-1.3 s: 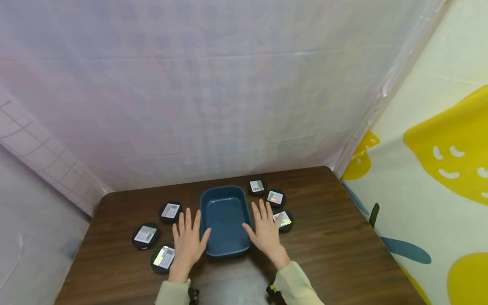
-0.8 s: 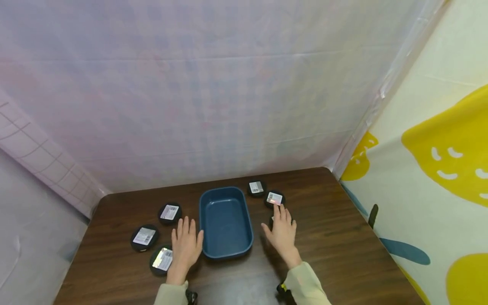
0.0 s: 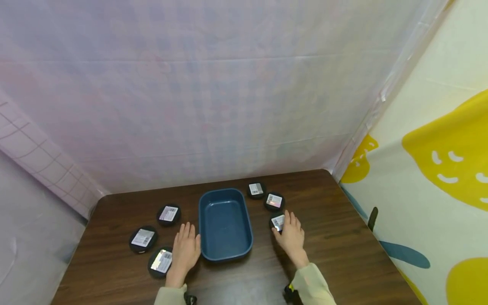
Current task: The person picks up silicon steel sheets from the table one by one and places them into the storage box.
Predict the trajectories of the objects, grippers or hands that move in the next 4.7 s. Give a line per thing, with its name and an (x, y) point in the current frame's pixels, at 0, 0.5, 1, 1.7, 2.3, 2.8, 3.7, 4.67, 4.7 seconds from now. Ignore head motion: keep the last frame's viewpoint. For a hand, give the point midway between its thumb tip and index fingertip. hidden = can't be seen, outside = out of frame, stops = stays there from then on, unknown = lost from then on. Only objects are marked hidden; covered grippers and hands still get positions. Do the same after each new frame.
black round disc with barcode label: (279, 223) (279, 223) (279, 223) (279, 223) (280, 222) (280, 222) (272, 217) (255, 212) (254, 212)
right hand: (278, 219) (279, 221) (278, 222) (280, 223) (279, 224) (279, 224) (272, 218) (254, 213) (253, 213)

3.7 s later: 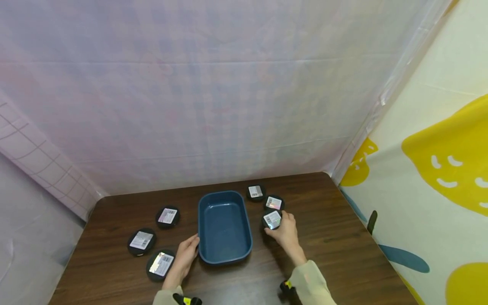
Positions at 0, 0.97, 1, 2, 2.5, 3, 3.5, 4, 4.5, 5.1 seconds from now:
black round disc with barcode label: (272, 219) (255, 215) (254, 215) (232, 224) (227, 233) (224, 239) stops
right hand: (272, 220) (253, 215) (253, 215) (232, 223) (227, 233) (224, 238) (224, 241) (224, 243) stops

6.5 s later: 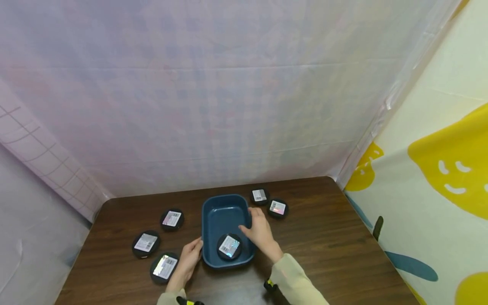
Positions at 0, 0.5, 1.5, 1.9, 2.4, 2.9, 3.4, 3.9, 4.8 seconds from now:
right hand: (242, 217) (254, 208) (273, 207) (276, 210) (276, 211) (275, 211) (275, 212) (277, 211) (277, 204)

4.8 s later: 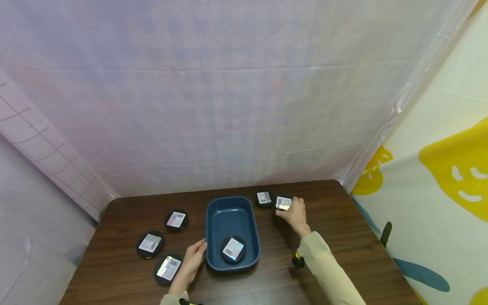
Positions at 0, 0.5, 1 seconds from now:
black round disc with barcode label: (284, 203) (280, 200) (270, 198)
right hand: (282, 207) (279, 201) (270, 199)

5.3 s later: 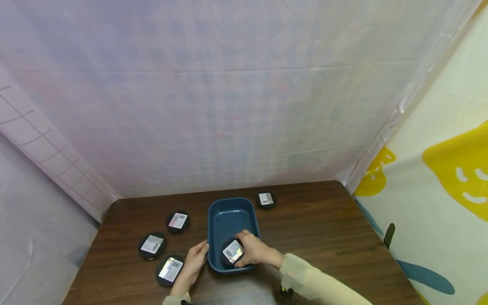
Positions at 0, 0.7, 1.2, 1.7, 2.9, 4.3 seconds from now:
right hand: (234, 251) (235, 251) (235, 250) (236, 236) (256, 206) (268, 207)

